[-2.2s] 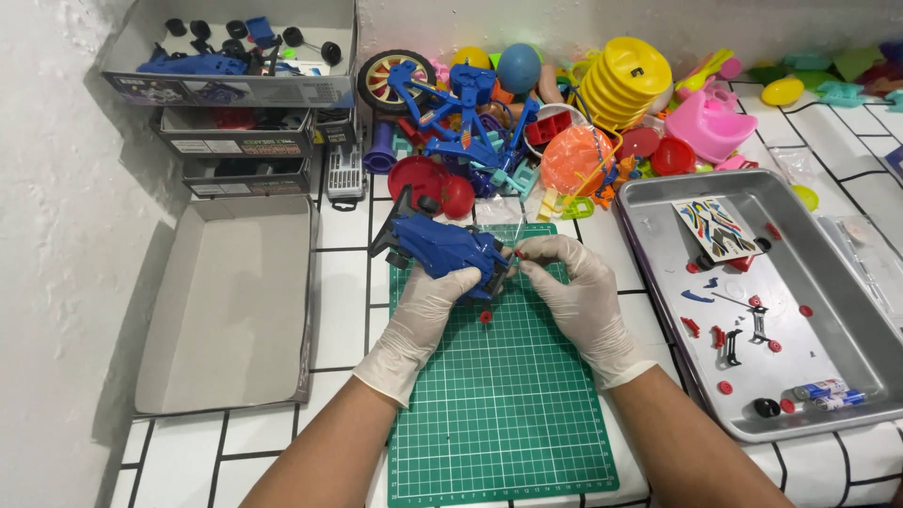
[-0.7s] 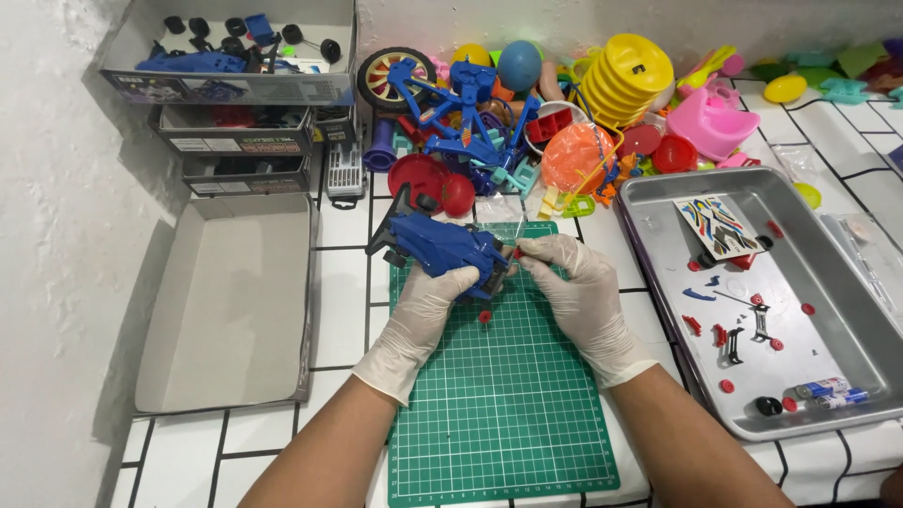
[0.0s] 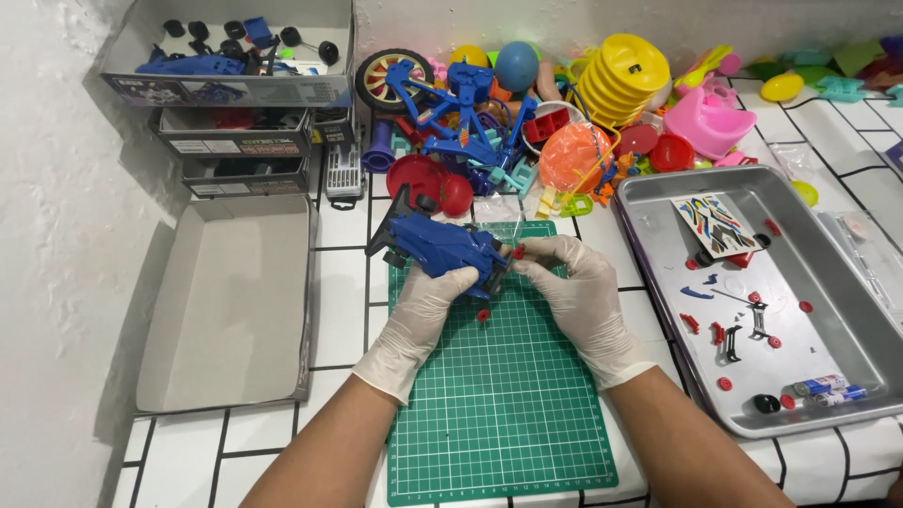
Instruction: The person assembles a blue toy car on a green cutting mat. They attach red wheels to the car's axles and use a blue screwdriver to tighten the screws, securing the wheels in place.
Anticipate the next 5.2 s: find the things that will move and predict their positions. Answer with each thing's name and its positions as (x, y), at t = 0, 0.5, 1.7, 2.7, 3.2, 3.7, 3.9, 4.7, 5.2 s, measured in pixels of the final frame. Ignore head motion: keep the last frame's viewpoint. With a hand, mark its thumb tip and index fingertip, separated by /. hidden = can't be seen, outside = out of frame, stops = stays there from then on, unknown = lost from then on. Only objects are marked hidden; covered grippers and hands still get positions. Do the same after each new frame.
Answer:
left hand: (488, 268)/(461, 228) (478, 257)/(449, 219) (494, 269)/(475, 234) stops
right hand: (511, 265)/(519, 242) (512, 306)/(512, 298) (527, 259)/(530, 254) stops

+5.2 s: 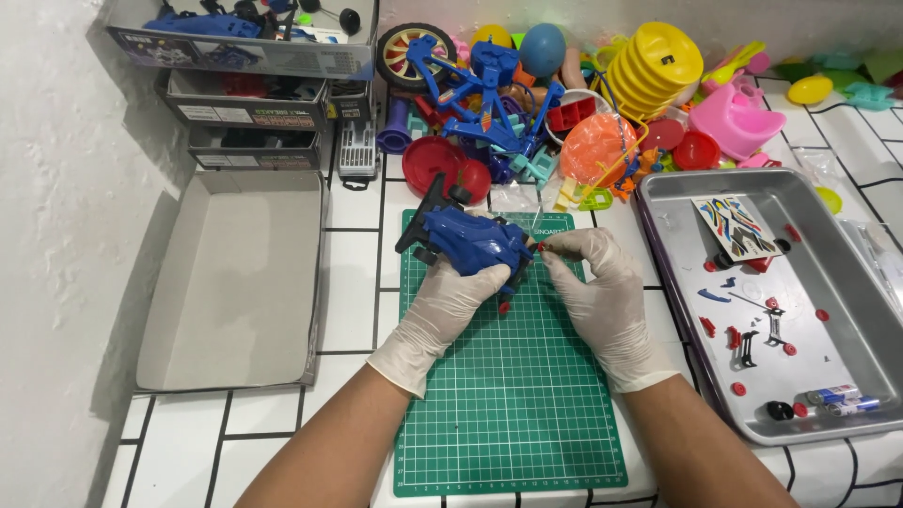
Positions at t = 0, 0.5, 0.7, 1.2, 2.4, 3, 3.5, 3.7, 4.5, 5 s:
blue toy car: (468, 238) (467, 238) (468, 238) (468, 239) (453, 230) (456, 229) (456, 229) (456, 229) (464, 236) (467, 239)
left hand: (516, 264)/(489, 224) (519, 263)/(492, 227) (518, 267)/(491, 230) (522, 265)/(489, 228) (507, 241)/(476, 210) (513, 250)/(475, 214) (509, 251)/(471, 214) (507, 253)/(474, 215) (525, 262)/(494, 231) (525, 261)/(497, 226)
right hand: (541, 254)/(544, 245) (546, 250)/(547, 247) (546, 248)/(547, 246) (546, 248)/(545, 247) (581, 270)/(570, 255) (560, 285)/(554, 270) (568, 289)/(561, 273) (565, 289)/(559, 273) (548, 250)/(548, 248) (547, 248)/(544, 247)

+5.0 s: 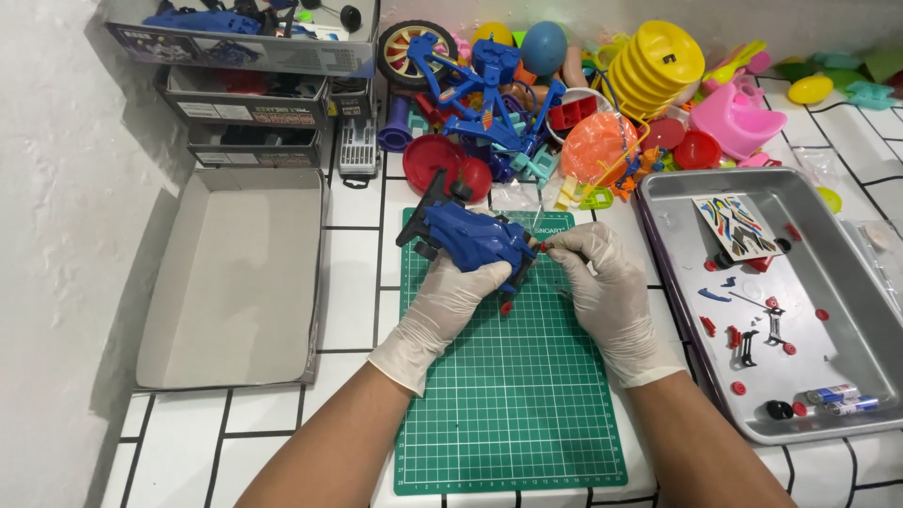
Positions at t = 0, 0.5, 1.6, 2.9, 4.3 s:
left hand: (527, 260)/(498, 225) (524, 266)/(495, 223) (525, 266)/(502, 230) (530, 264)/(498, 226) (494, 239)/(505, 229)
right hand: (548, 247)/(546, 246) (547, 248)/(548, 244) (546, 257)/(544, 248) (547, 249)/(550, 249) (555, 273)/(556, 235)

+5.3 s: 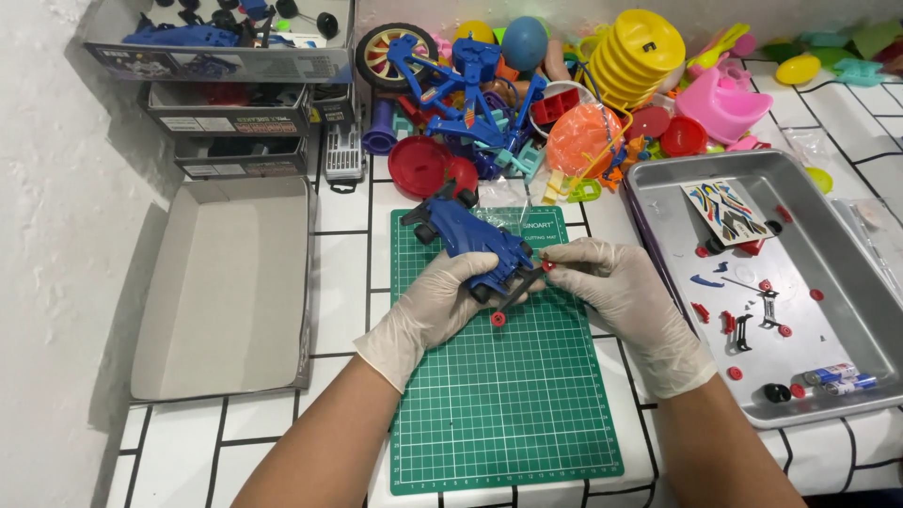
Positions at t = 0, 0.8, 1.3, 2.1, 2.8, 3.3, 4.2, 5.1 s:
blue toy car: (471, 240) (453, 231) (449, 229) (459, 233) (456, 233) (462, 236) stops
small red wheel: (546, 265) (530, 241) (525, 231) (533, 248) (531, 243) (539, 254) stops
small red wheel: (498, 319) (491, 302) (496, 296) (503, 309) (495, 335) stops
blue screwdriver: (567, 295) (567, 295) (602, 251) (558, 265) (577, 232) (598, 230) (585, 234) (583, 231)
left hand: (504, 261)/(507, 240) (485, 243)/(493, 221) (484, 241)/(487, 210) (503, 250)/(503, 219) (495, 245)/(493, 221) (494, 249)/(514, 223) stops
right hand: (537, 281)/(539, 253) (570, 304)/(578, 260) (581, 257)/(589, 235) (595, 233)/(613, 220) (569, 247)/(578, 227) (607, 236)/(632, 200) (594, 240)/(610, 205) (585, 234)/(603, 206)

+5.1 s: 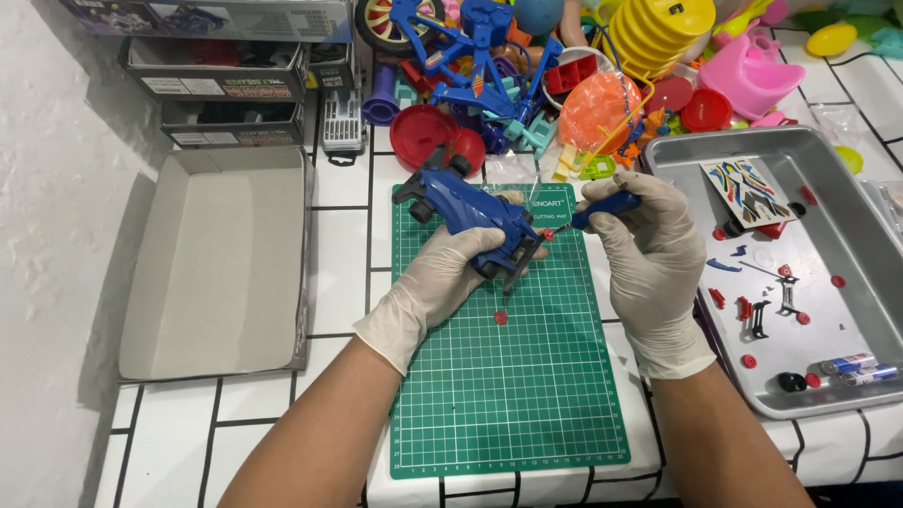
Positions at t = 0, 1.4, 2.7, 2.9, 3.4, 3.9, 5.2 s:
blue toy car: (470, 214) (452, 205) (429, 195) (438, 198) stops
small red wheel: (546, 236) (535, 207) (510, 178) (520, 183) (520, 179) (520, 180) (527, 193)
small red wheel: (501, 317) (501, 317) (515, 263) (515, 255) (509, 257) (508, 256) (501, 260)
blue screwdriver: (600, 210) (584, 225) hidden hidden hidden hidden (567, 280)
left hand: (502, 230)/(521, 199) (496, 216)/(494, 187) (482, 196)/(463, 174) (492, 203)/(472, 180) (487, 205)/(470, 179) (489, 200)/(473, 175) (462, 199)/(485, 174)
right hand: (600, 213)/(622, 183) (563, 235)/(558, 196) (511, 270)/(507, 253) (510, 266)/(513, 240) (507, 264)/(506, 241) (500, 267)/(503, 246) (783, 295)/(766, 285)

